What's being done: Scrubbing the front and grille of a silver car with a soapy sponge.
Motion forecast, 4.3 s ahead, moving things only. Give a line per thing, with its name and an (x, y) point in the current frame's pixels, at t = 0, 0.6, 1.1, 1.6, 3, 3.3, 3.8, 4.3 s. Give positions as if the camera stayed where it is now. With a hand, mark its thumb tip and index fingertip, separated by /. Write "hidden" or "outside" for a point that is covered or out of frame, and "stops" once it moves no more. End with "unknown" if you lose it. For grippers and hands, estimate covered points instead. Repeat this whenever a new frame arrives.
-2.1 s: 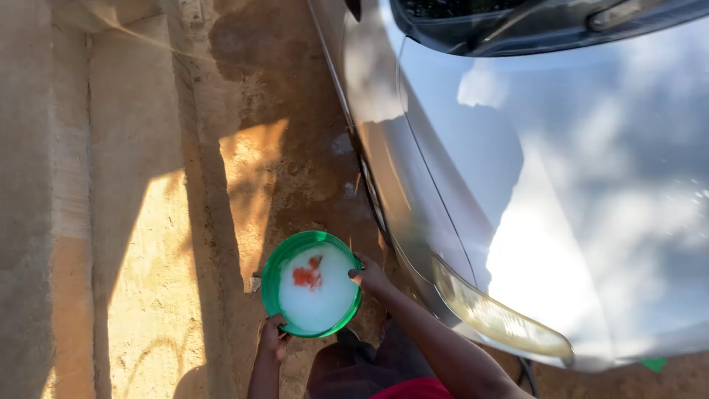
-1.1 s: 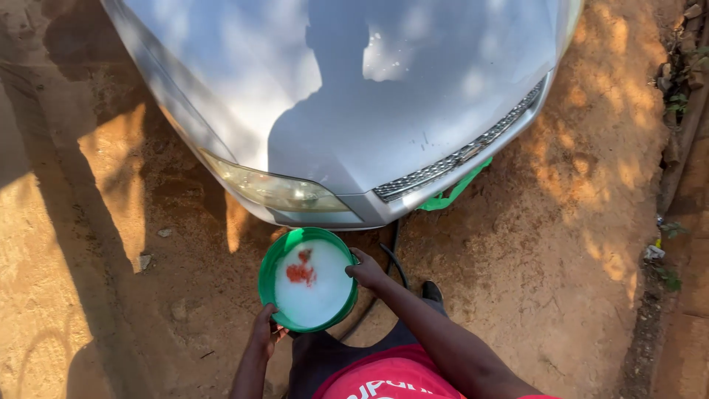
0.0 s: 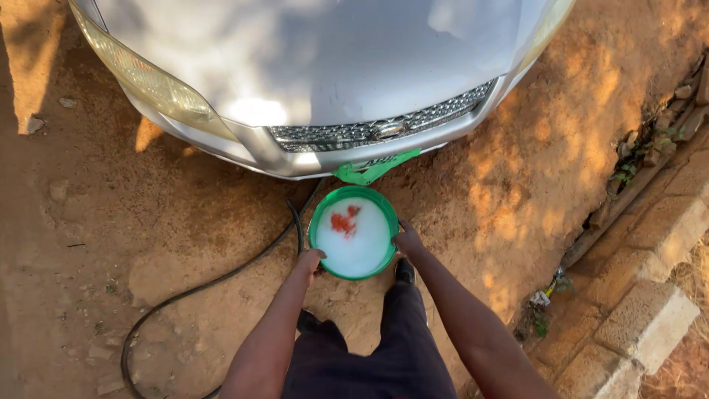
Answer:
green plastic bucket: (353, 233) (363, 225) (376, 225) stops
orange and green mesh sponge: (342, 223) (342, 223) (342, 223) (373, 233) outside outside outside outside
left hand: (326, 254)/(320, 255) (347, 244)/(344, 245) (345, 223)/(333, 222) (337, 228)/(334, 225) outside outside outside outside
right hand: (392, 242)/(398, 218) (391, 223)/(392, 206) (366, 223)/(363, 207) (371, 246)/(368, 239) outside outside outside outside

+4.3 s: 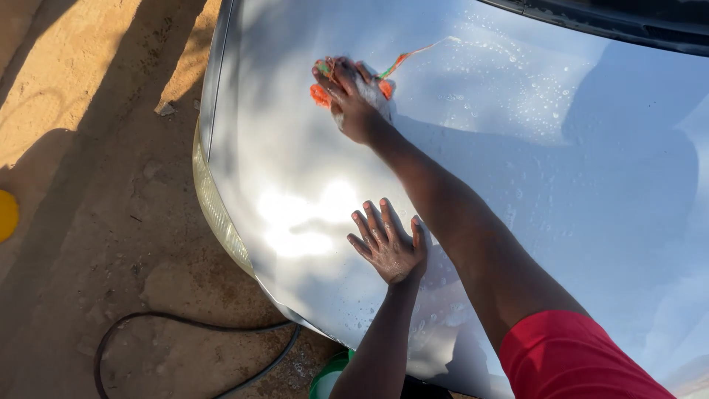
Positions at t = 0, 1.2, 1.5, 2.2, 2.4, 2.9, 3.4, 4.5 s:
orange and green mesh sponge: (346, 86) (596, 210) (691, 176) (602, 94) (476, 58) (692, 152) outside outside
left hand: (413, 220)/(379, 200) (539, 211)/(529, 172) (538, 216)/(526, 177) (517, 199)/(497, 165) (514, 201)/(488, 161) (508, 205)/(492, 169) (518, 206)/(513, 172) (635, 216)/(634, 168)
right hand: (333, 103)/(317, 72) (585, 207)/(602, 182) (681, 165)/outside (586, 90)/(624, 65) (461, 65)/(484, 25) (652, 147)/(696, 124) (688, 212)/outside (703, 288)/outside

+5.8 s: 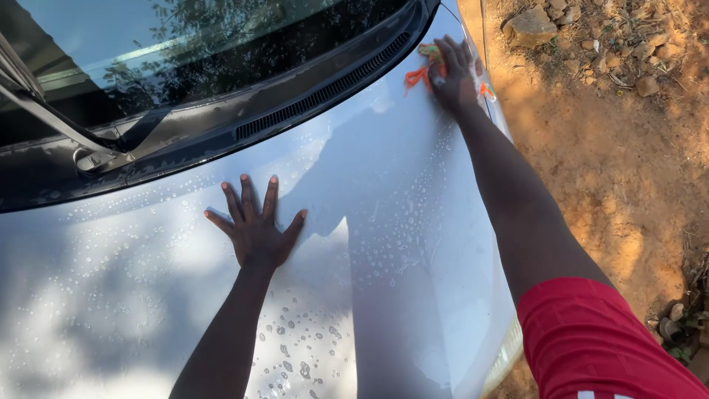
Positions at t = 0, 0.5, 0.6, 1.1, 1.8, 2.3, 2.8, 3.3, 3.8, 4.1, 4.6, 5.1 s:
orange and green mesh sponge: (445, 70) (404, 262) (437, 248) (488, 220) (356, 275) (368, 222) (337, 336) (242, 371) (168, 333) (221, 266) (168, 370) (100, 361)
left hand: (304, 215)/(273, 178) (305, 208)/(273, 174) (307, 207)/(275, 172) (312, 216)/(279, 183) (314, 283)/(289, 264) (268, 341)/(229, 329) outside outside outside outside outside outside
right hand: (433, 65)/(436, 39) (391, 278)/(382, 255) (422, 259)/(419, 234) (481, 218)/(491, 200) (346, 278)/(335, 260) (366, 222)/(358, 202) (336, 346)/(318, 327) (237, 387)/(213, 380) (165, 349)/(141, 328) (216, 274)/(204, 248) (170, 383)/(138, 368) (99, 380)/(65, 366)

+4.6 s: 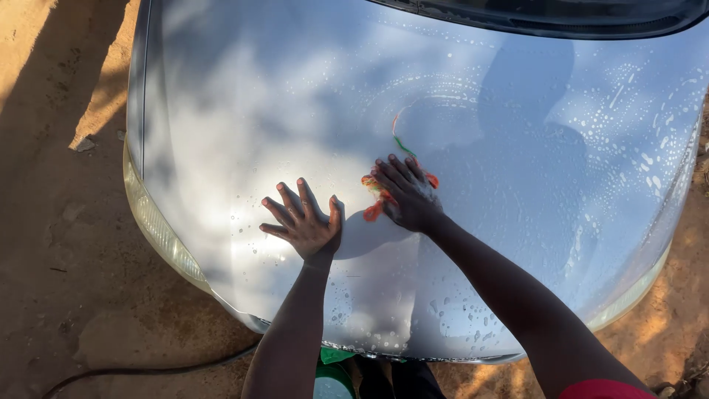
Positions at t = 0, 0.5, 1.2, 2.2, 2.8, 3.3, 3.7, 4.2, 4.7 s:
orange and green mesh sponge: (395, 188) (349, 144) (262, 84) (460, 235) (482, 272) (506, 256) (623, 224) (562, 236) (463, 166)
left hand: (331, 199)/(296, 179) (323, 191)/(282, 173) (312, 194)/(272, 175) (361, 205)/(343, 173) (370, 200)/(350, 169) (421, 224)/(402, 192) (424, 220)/(411, 185) (415, 219)/(406, 190) (413, 219)/(403, 190)
right hand: (385, 201)/(377, 170) (335, 159)/(326, 129) (245, 99)/(232, 62) (445, 241)/(446, 217) (467, 276)/(467, 250) (492, 260)/(500, 231) (607, 213)/(635, 196) (546, 240)/(559, 215) (450, 170)/(451, 144)

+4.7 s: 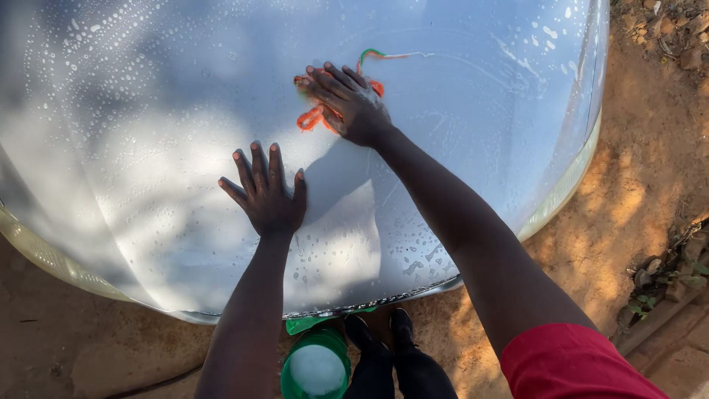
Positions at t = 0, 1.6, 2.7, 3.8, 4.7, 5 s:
orange and green mesh sponge: (335, 100) (439, 61) outside (417, 217) (462, 230) (529, 159)
left hand: (297, 173)/(273, 146) (389, 114)/(356, 75) (397, 107)/(365, 67) (396, 177)/(382, 143) (367, 208)/(343, 173) (368, 209)/(343, 174)
right hand: (324, 109)/(311, 79) (432, 70)/(432, 32) outside (405, 223)/(410, 199) (451, 229)/(454, 208) (521, 159)/(539, 147)

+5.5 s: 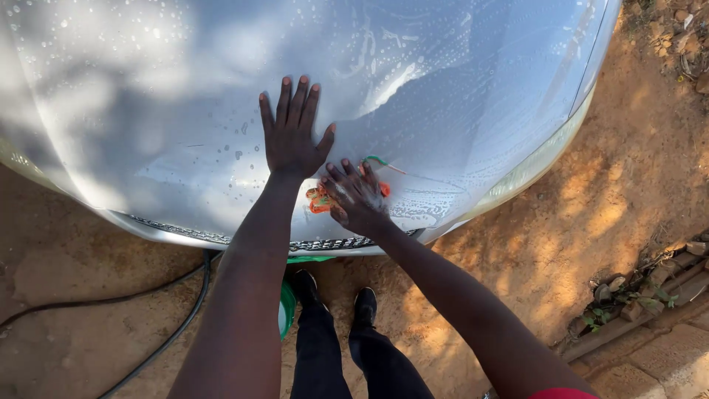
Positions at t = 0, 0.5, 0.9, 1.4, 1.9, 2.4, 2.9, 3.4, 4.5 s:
orange and green mesh sponge: (343, 193) (328, 127) (389, 53) (218, 59) (92, 88) outside outside outside outside
left hand: (329, 126)/(312, 86) (217, 134)/(178, 129) (161, 126)/(116, 111) (101, 99)/(59, 75) (70, 103)/(28, 76) (127, 61)/(76, 30) (128, 47)/(81, 8) (132, 41)/(67, 5) (123, 43)/(62, 7)
right hand: (338, 201)/(334, 175) (308, 141)/(329, 102) (375, 50)/(389, 21) (218, 68)/(193, 31) (100, 104)/(62, 74) outside outside outside outside

